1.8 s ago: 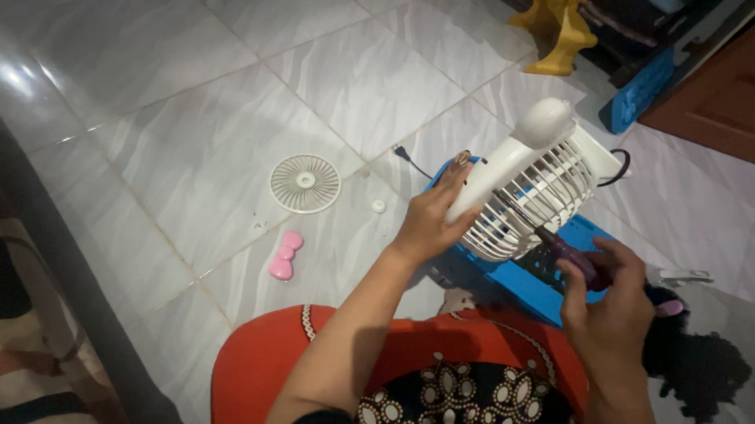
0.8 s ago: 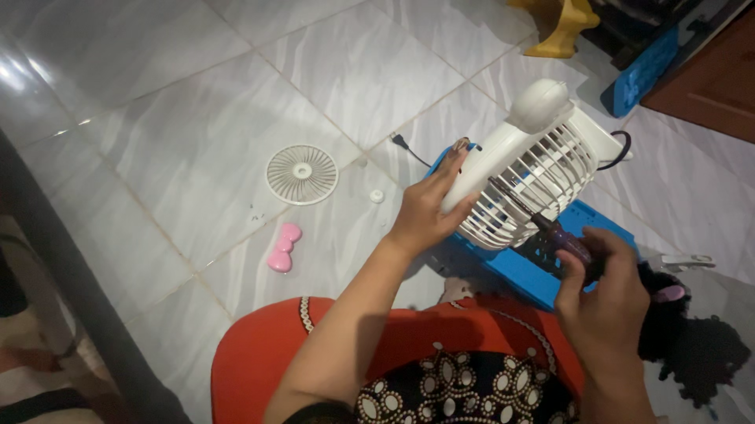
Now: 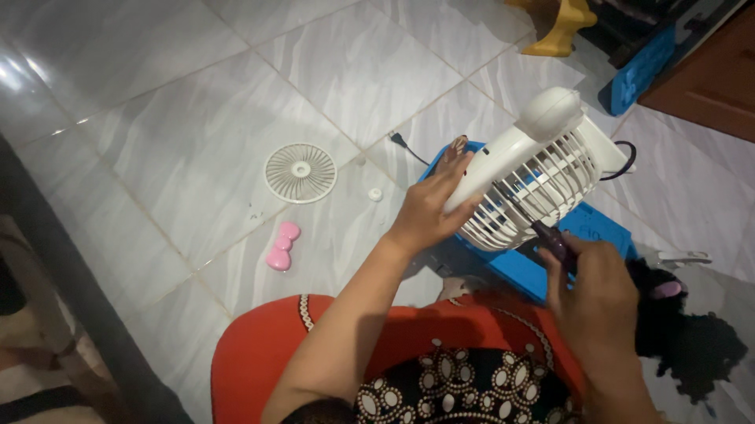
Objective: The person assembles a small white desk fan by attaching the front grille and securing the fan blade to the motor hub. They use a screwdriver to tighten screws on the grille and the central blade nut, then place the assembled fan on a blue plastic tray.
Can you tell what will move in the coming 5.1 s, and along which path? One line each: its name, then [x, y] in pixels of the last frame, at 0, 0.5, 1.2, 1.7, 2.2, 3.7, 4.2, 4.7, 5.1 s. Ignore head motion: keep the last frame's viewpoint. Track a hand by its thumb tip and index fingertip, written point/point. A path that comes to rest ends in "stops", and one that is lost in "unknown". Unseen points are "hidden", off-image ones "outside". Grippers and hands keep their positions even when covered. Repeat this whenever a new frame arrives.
white desk fan: [528, 174] [536, 185] [526, 237] [489, 209] [497, 201] [507, 195] stops
purple-handled screwdriver: [550, 239] [556, 249] [672, 249] [582, 253] [543, 265] hidden hidden [490, 292] [472, 296]
left hand: [477, 196]/[468, 151] [489, 208]/[483, 160] [502, 235]/[535, 202] [552, 252]/[579, 207] [527, 260]/[562, 223] [250, 239]/[247, 237] [250, 236]/[249, 235] [250, 245]/[251, 245] [357, 206]/[361, 196]
right hand: [545, 256]/[567, 243] [560, 263]/[557, 255] [621, 249]/[651, 236] [540, 243]/[573, 213] [517, 254]/[538, 228] unknown

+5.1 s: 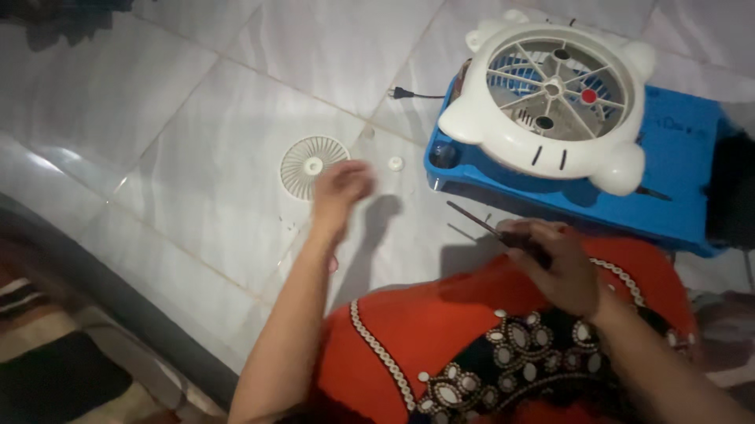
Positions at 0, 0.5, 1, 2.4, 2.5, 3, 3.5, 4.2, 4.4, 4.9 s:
white desk fan: [549, 102] [549, 102] [549, 102] [549, 102] [549, 102] [518, 83] [562, 91] [528, 98] [530, 93] [543, 91]
purple-handled screwdriver: [514, 240] [543, 249] [535, 254] [529, 254] [541, 252] [640, 239] [682, 205] [606, 122] [573, 141] [576, 145]
small metal screw: hidden hidden [463, 203] [484, 201] [505, 197] [633, 159] [682, 113] [548, 25] [505, 51] [504, 68]
left hand: [363, 180]/[364, 166] [451, 182]/[444, 163] [454, 208]/[453, 185] [501, 252]/[491, 163] [497, 241]/[475, 144] [526, 134]/[539, 87] [545, 18]/[511, 25] [495, 0]/[479, 41] outside/[468, 41] outside/[477, 51]
right hand: [509, 250]/[503, 230] [538, 256]/[535, 234] [533, 267]/[531, 243] [536, 265]/[518, 249] [549, 262]/[531, 247] [646, 250]/[629, 232] [689, 218]/[674, 193] [608, 141]/[599, 114] [572, 157]/[564, 132] [577, 157]/[570, 134]

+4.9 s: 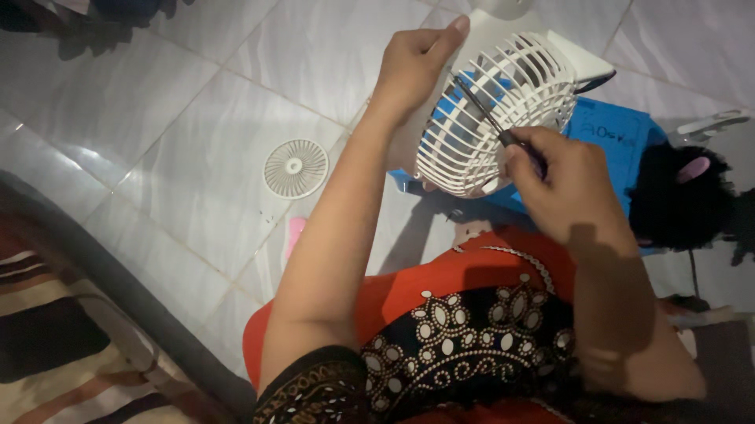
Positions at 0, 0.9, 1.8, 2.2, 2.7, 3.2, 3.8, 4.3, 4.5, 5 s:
white desk fan: [498, 104] [489, 95] [468, 95] [439, 121] [432, 127] [434, 139] [445, 102] [467, 97] [471, 97] [480, 101]
purple-handled screwdriver: [512, 141] [505, 98] [454, 127] [368, 152] [345, 146] [365, 187] [425, 155] [464, 160] [481, 150] [490, 154]
left hand: [464, 22]/[446, 69] [457, 25]/[453, 44] [384, 51]/[401, 56] [333, 91]/[366, 90] [326, 106]/[357, 107] [331, 138]/[362, 136] [339, 112]/[360, 102] [369, 88]/[387, 75] [379, 83]/[397, 68] [398, 81]/[411, 66]
right hand: [511, 149]/[510, 134] [508, 120]/[513, 90] [468, 160]/[473, 118] [352, 184]/[365, 156] [333, 205]/[325, 169] [355, 190]/[369, 176] [454, 165]/[461, 142] [473, 187]/[490, 159] [491, 174]/[509, 161] [502, 179]/[509, 151]

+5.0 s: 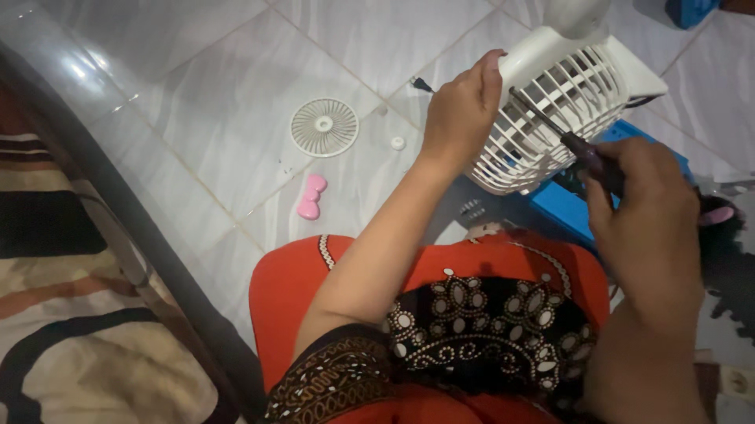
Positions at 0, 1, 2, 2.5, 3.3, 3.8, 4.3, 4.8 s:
white desk fan: [554, 104] [555, 104] [553, 102] [555, 103] [554, 108] [554, 111] [553, 115] [532, 124]
left hand: [495, 62]/[503, 52] [503, 64]/[510, 52] [501, 67]/[508, 49] [494, 68]/[502, 51] [490, 64]/[500, 52] [486, 67]/[497, 53] [484, 70]/[496, 53] [461, 65]/[456, 89]
right hand: [584, 175]/[602, 149] [593, 171]/[611, 156] [591, 165]/[627, 142] [591, 157]/[618, 140] [571, 163]/[605, 154] [577, 179]/[611, 151] [565, 167]/[616, 139] [573, 158]/[588, 155]

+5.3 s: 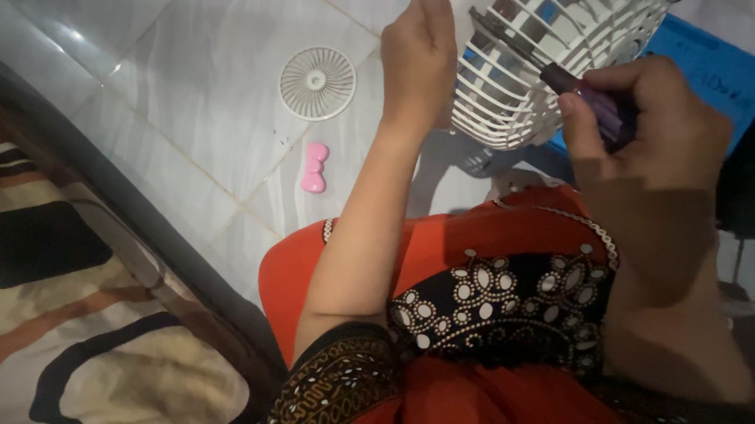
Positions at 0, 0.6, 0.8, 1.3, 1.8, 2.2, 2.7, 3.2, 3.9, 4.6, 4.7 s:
white desk fan: [537, 61] [531, 61] [555, 62] [639, 81] [630, 83] [662, 25] [523, 41] [510, 46] [481, 85] [480, 123] [477, 127]
purple-handled screwdriver: [569, 85] [576, 73] [616, 94] [737, 122] [692, 151] [650, 115] [669, 67] [656, 62] [654, 50] [633, 101] [570, 48]
left hand: outside/[440, 30] outside/[441, 34] outside/[464, 25] [695, 40]/[670, 31] [707, 74]/[701, 53] outside [394, 5]/[411, 14] [394, 28]/[417, 38] [415, 33]/[421, 63] [420, 84]/[421, 97] [422, 83]/[421, 108]
right hand: [572, 98]/[593, 90] [585, 104]/[603, 64] [607, 117]/[609, 107] outside [723, 134]/[711, 118] [691, 90]/[647, 100] [636, 62]/[630, 79] [609, 70]/[615, 79] [617, 63]/[621, 79] [618, 132]/[636, 150] [558, 75]/[581, 102]

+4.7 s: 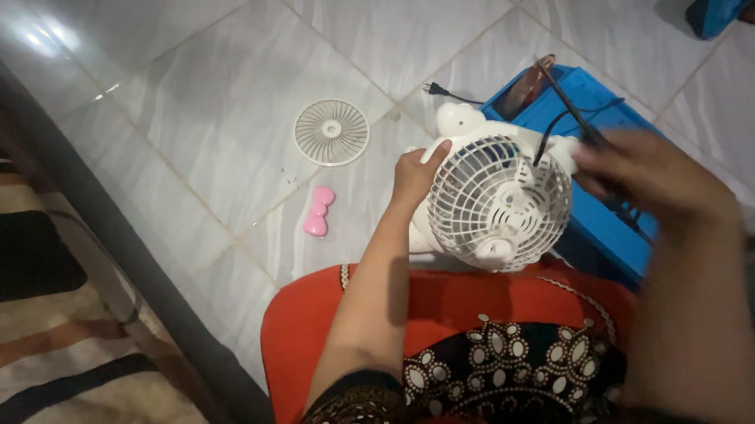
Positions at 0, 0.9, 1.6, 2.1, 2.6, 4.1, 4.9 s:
white desk fan: [493, 191] [469, 196] [462, 192] [487, 193] [479, 193] [490, 190] [487, 190]
purple-handled screwdriver: [593, 139] [671, 83] [641, 149] [516, 89] [487, 92] [511, 133] [486, 120]
left hand: [447, 145]/[440, 167] [409, 161]/[413, 173] [406, 158]/[411, 170] [447, 147]/[441, 164] [454, 146]/[444, 165] stops
right hand: [582, 160]/[600, 185] [620, 104]/[639, 97] [600, 164]/[621, 159] [488, 119]/[504, 99] [465, 121]/[483, 103] [518, 140]/[525, 126] [486, 100]/[515, 72]

